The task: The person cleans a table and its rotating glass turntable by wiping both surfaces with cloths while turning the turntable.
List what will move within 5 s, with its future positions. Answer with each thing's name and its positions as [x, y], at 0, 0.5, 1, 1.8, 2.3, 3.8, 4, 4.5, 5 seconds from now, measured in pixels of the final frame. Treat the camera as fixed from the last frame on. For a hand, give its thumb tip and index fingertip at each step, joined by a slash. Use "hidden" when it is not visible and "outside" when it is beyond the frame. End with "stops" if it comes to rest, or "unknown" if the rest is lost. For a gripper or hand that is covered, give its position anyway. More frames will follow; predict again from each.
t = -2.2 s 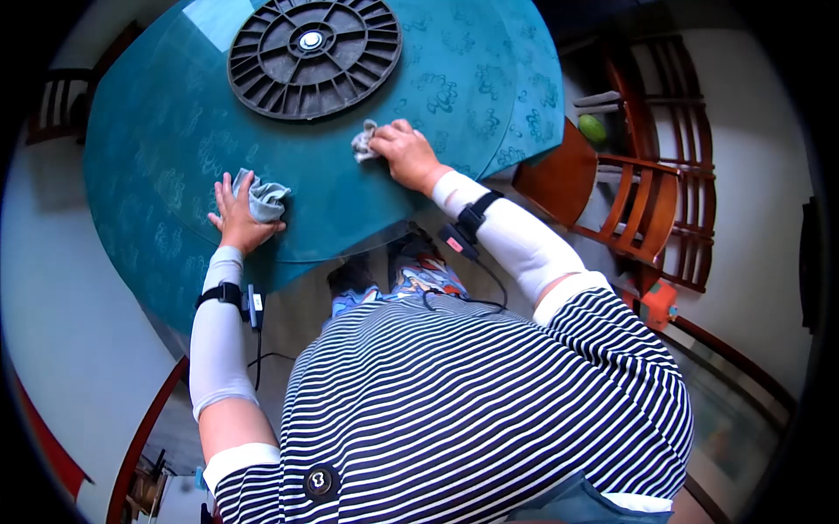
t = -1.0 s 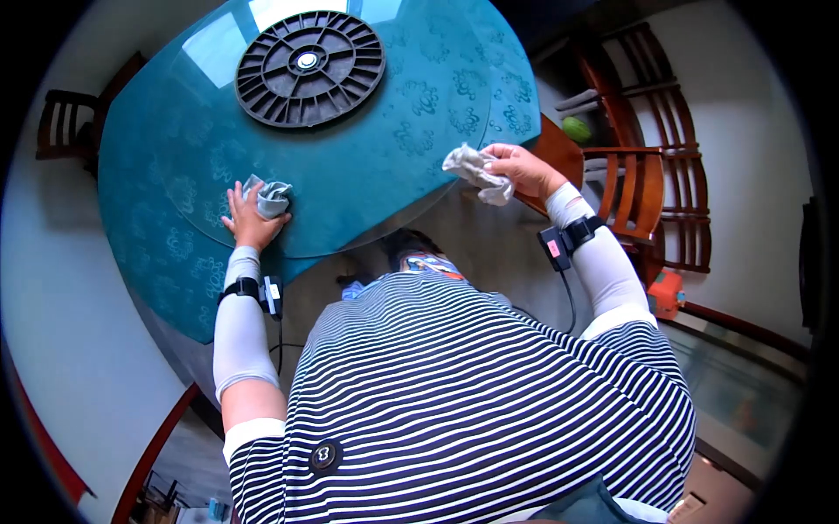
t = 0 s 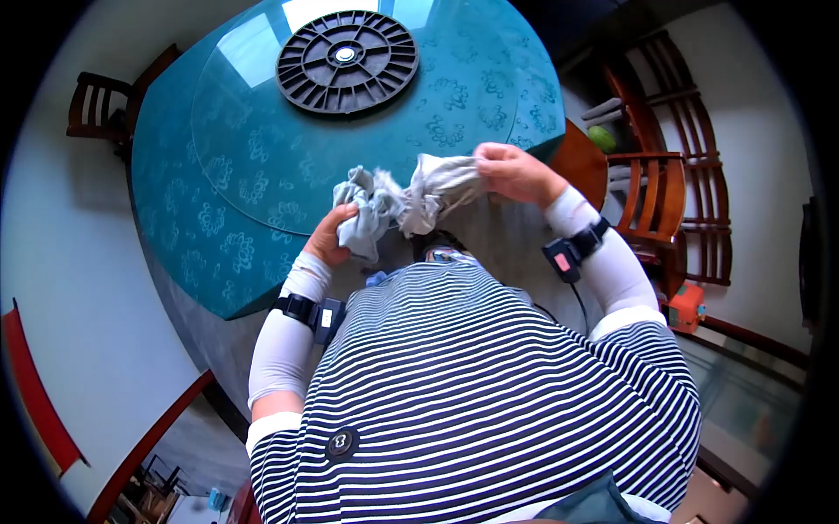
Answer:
light blue cloth: [366, 212] [363, 218] [461, 233] [319, 216] [296, 201] [343, 191] [351, 159] [318, 145] [274, 122]
grey-white cloth: [438, 190] [593, 216] [532, 216] [441, 142] [413, 142] [423, 109] stops
left hand: [352, 206]/[372, 201] [354, 215]/[373, 205] [455, 245]/[482, 215] [318, 211]/[327, 204] [315, 211]/[281, 190] [370, 203]/[357, 170] [369, 177]/[367, 145] [344, 158]/[333, 136] [282, 132]/[276, 119]
right hand: [480, 164]/[476, 167] [581, 223]/[586, 224] [544, 177]/[529, 175] [463, 149]/[447, 131] [429, 158]/[419, 129] [433, 121]/[426, 107] stops

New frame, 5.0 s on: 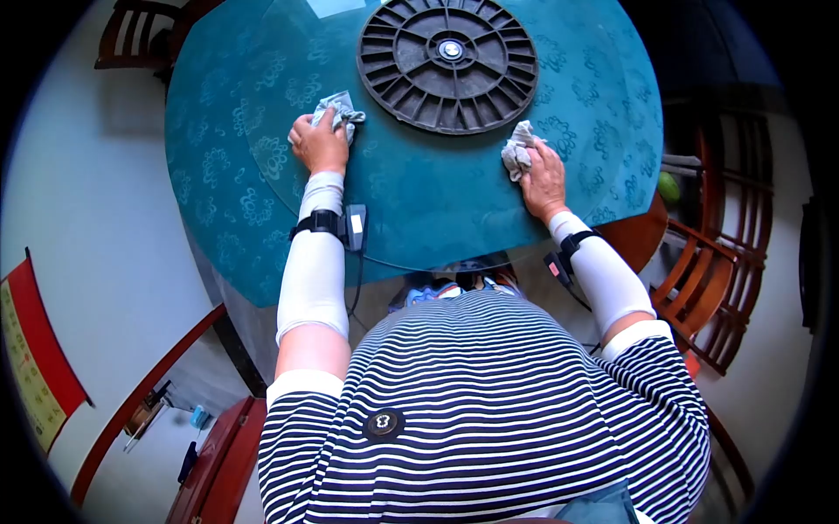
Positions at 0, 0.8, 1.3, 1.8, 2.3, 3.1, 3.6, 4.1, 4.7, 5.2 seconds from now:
light blue cloth: [338, 115] [353, 121] [335, 60] [351, 26] [374, 11] [419, 206] [330, 113] [287, 56] [339, 165] [427, 235]
left hand: [347, 130]/[341, 113] [347, 148]/[355, 111] [329, 81]/[343, 50] [345, 45]/[361, 19] [357, 23]/outside [404, 222]/[429, 200] [327, 132]/[320, 101] [292, 67]/[275, 49] [338, 187]/[332, 154] [405, 250]/[429, 221]

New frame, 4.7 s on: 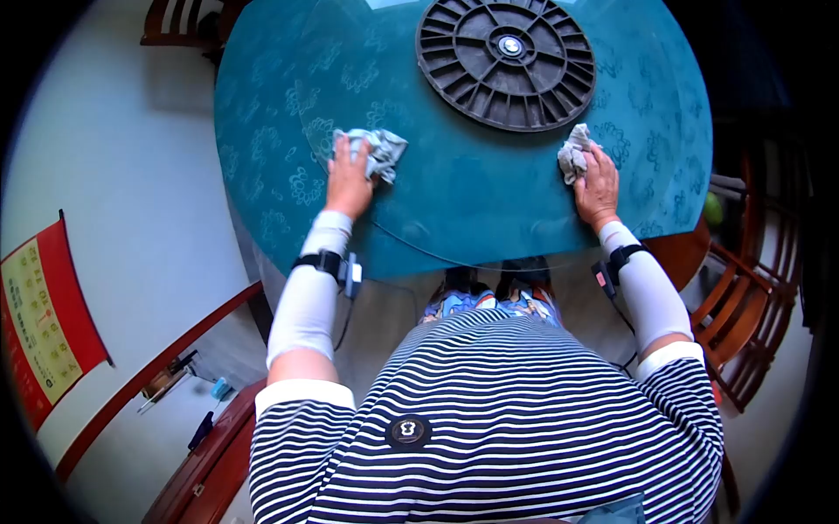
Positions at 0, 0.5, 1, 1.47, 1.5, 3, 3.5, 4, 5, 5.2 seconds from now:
light blue cloth: [374, 152] [461, 232] [376, 104] [568, 276] [567, 281] [560, 297] [469, 155] [546, 251] [555, 160] [634, 242]
grey-white cloth: [574, 153] [575, 153] [576, 153] [574, 152] [574, 153] [569, 152] [570, 152] [572, 159] [647, 149] [650, 152]
left hand: [371, 175]/[366, 140] [437, 246]/[464, 218] [385, 122]/[366, 94] [543, 287]/[572, 269] [540, 293]/[567, 273] [540, 306]/[549, 288] [477, 172]/[467, 155] [529, 269]/[538, 247] [557, 178]/[549, 163] [615, 252]/[628, 241]

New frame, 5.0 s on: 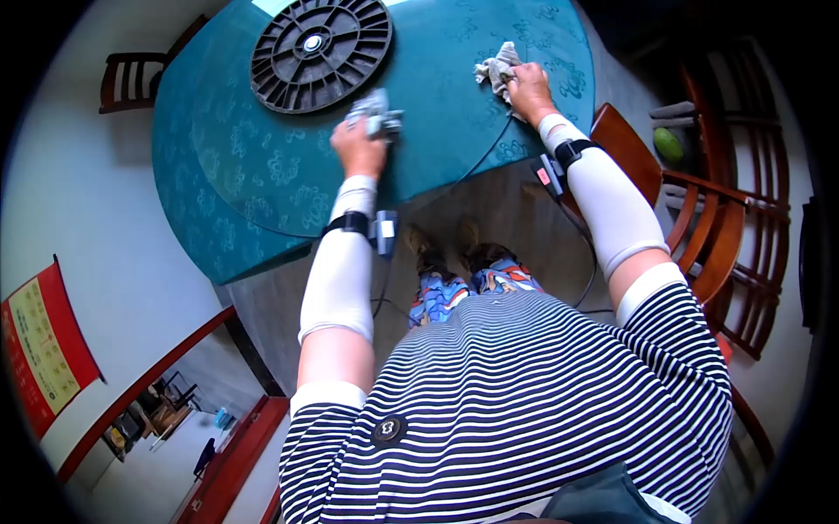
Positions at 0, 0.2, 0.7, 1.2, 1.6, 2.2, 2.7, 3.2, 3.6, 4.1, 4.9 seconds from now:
light blue cloth: [375, 115] [500, 168] [362, 180] [374, 177] [492, 223] [372, 235] [485, 225] [406, 184] [475, 126] [332, 138] [344, 133]
grey-white cloth: [499, 71] [501, 71] [498, 70] [502, 68] [502, 69] [498, 69] [500, 68] [499, 67] [501, 70] [498, 73] [403, 44]
left hand: [383, 131]/[370, 120] [477, 186]/[491, 170] [375, 196]/[362, 186] [379, 196]/[361, 178] [473, 230]/[477, 209] [343, 235]/[367, 218] [484, 226]/[490, 212] [413, 205]/[394, 181] [460, 146]/[464, 114] [349, 151]/[326, 141] [378, 148]/[330, 127]
right hand: [510, 81]/[508, 71] [511, 81]/[510, 72] [509, 80]/[508, 71] [512, 78]/[510, 69] [514, 78]/[512, 69] [510, 79]/[509, 69] [513, 78]/[512, 69] [513, 80]/[511, 73] [517, 84]/[514, 78] [506, 87]/[505, 80] [411, 50]/[411, 44]

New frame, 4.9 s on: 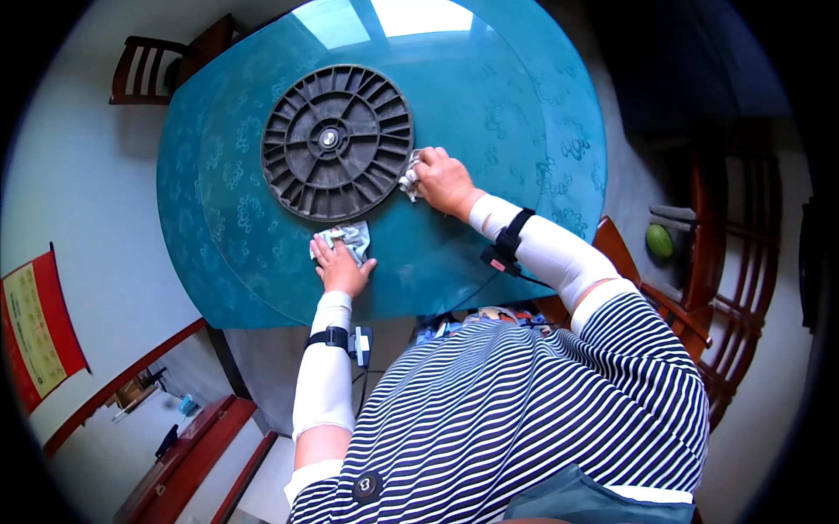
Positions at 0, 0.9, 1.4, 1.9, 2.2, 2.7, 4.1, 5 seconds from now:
light blue cloth: [343, 244] [337, 246] [334, 247] [331, 247] [364, 245] [437, 198] [368, 57] [269, 84]
grey-white cloth: [413, 177] [374, 55] [438, 88] [471, 214] [450, 255] stops
left hand: [372, 265]/[331, 233] [366, 267]/[325, 236] [363, 268]/[321, 237] [355, 263]/[324, 239] [368, 245]/[365, 234] [364, 268]/[323, 243] unknown
right hand: [420, 182]/[421, 173] [372, 52]/[372, 46] [437, 89]/[431, 78] [457, 221]/[462, 216] [419, 268]/[411, 232] [457, 201]/[458, 172] [375, 76]/[359, 65] [280, 94]/[268, 91]

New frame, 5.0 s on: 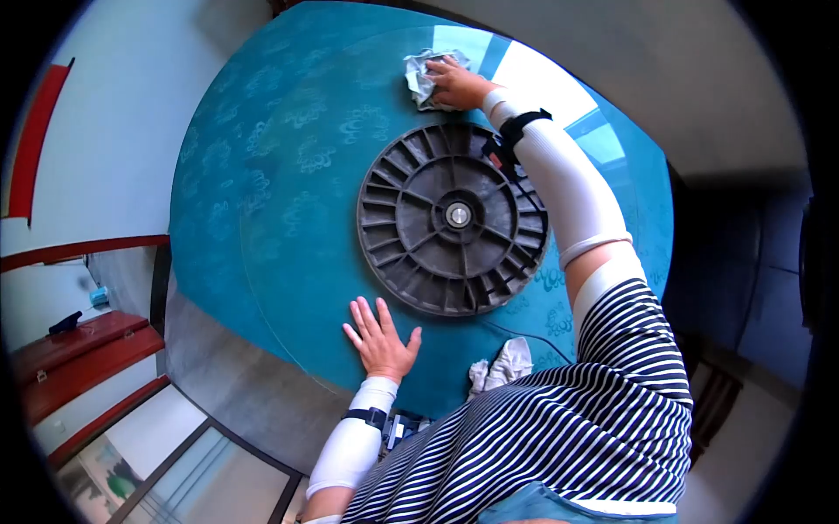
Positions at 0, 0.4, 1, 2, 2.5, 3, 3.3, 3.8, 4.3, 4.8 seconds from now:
light blue cloth: [431, 77] [318, 130] [261, 158] [603, 146] [605, 316] [598, 211] [546, 99] [413, 37] [583, 86] [634, 247]
right hand: [437, 100]/[423, 84] [334, 158]/[320, 143] [272, 177]/[260, 171] [590, 153]/[598, 136] [574, 334]/[602, 315] [577, 229]/[590, 205] [531, 116]/[535, 94] [411, 58]/[406, 36] [571, 91]/[578, 77] [615, 260]/[628, 242]

